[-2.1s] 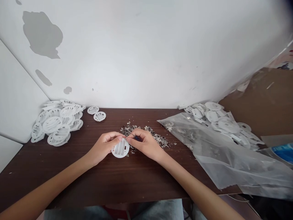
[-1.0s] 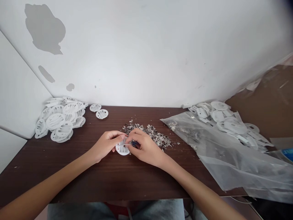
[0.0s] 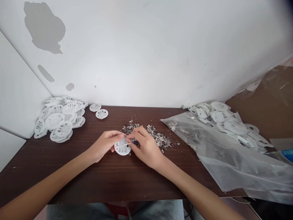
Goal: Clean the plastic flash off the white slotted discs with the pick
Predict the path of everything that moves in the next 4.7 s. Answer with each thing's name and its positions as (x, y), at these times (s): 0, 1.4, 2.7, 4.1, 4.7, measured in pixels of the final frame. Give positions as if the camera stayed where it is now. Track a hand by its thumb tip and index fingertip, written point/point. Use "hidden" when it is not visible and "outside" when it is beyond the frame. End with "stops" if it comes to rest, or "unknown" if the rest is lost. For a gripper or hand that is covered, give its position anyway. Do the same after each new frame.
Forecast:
white slotted plastic disc: (122, 145) (122, 147) (126, 150) (129, 148) (127, 144)
purple-handled metal pick: (131, 142) (135, 141) (137, 142) (138, 131) (140, 134)
left hand: (126, 135)/(128, 139) (127, 137)/(128, 140) (127, 142)/(129, 141) (130, 144)/(129, 142) (130, 144)/(128, 141)
right hand: (130, 140)/(127, 140) (130, 139)/(129, 140) (127, 142)/(129, 141) (130, 144)/(134, 143) (130, 143)/(132, 142)

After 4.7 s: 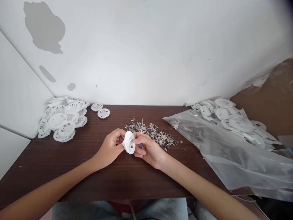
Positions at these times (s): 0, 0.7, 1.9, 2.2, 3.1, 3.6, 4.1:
white slotted plastic disc: (129, 142) (132, 136) (124, 136) (124, 134) (122, 135) stops
purple-handled metal pick: (142, 132) (147, 127) (143, 125) (145, 126) (143, 137) (143, 137) (142, 135)
left hand: (132, 143)/(130, 139) (127, 133)/(132, 138) (123, 130)/(123, 127) (124, 131)/(124, 127) (126, 133)/(122, 129) stops
right hand: (132, 142)/(134, 141) (136, 134)/(140, 135) (141, 124)/(138, 126) (141, 125)/(142, 127) (132, 137)/(127, 133) stops

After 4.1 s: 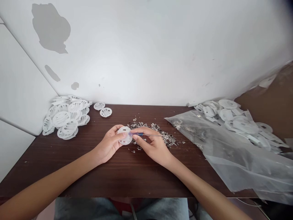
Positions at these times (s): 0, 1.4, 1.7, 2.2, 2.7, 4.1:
white slotted plastic disc: (125, 136) (124, 133) (123, 133) (124, 134) (125, 133) (119, 130)
purple-handled metal pick: (144, 134) (147, 124) (142, 128) (140, 133) (137, 136) (139, 156)
left hand: (128, 132)/(125, 129) (128, 130)/(124, 127) (128, 129)/(125, 128) (128, 131)/(127, 126) (129, 133)/(128, 126) (123, 126)/(120, 123)
right hand: (134, 135)/(129, 133) (136, 127)/(132, 125) (133, 132)/(129, 129) (132, 135)/(128, 129) (132, 137)/(126, 131) (136, 149)/(134, 150)

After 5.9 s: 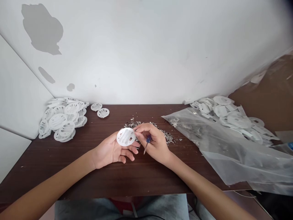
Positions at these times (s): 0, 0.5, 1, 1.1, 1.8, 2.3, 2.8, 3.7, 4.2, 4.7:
white slotted plastic disc: (126, 137) (127, 138) (131, 142) (132, 143) (133, 145) (132, 144) (132, 146) (131, 147) (131, 148) (122, 136)
purple-handled metal pick: (147, 143) (143, 141) (146, 136) (147, 136) (149, 138) (149, 137) (149, 138) (149, 136) (146, 140) (138, 127)
left hand: (123, 129)/(137, 146) (125, 132)/(136, 142) (127, 136)/(140, 145) (127, 136)/(141, 146) (128, 137)/(142, 148) (127, 136)/(141, 148) (127, 137)/(141, 149) (128, 138)/(141, 152) (129, 139)/(141, 153) (120, 130)/(130, 136)
right hand: (137, 133)/(136, 133) (136, 133)/(132, 135) (131, 135)/(130, 133) (131, 135)/(130, 133) (131, 138)/(130, 136) (131, 137)/(132, 136) (131, 138)/(132, 137) (133, 135)/(130, 136) (130, 137)/(131, 139) (134, 130)/(134, 128)

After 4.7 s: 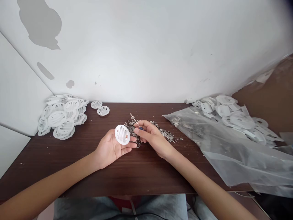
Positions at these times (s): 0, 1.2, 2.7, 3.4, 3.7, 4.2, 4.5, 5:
purple-handled metal pick: (138, 125) (141, 130) (139, 129) (140, 130) stops
right hand: (134, 129)/(135, 127) (139, 132)/(137, 129) stops

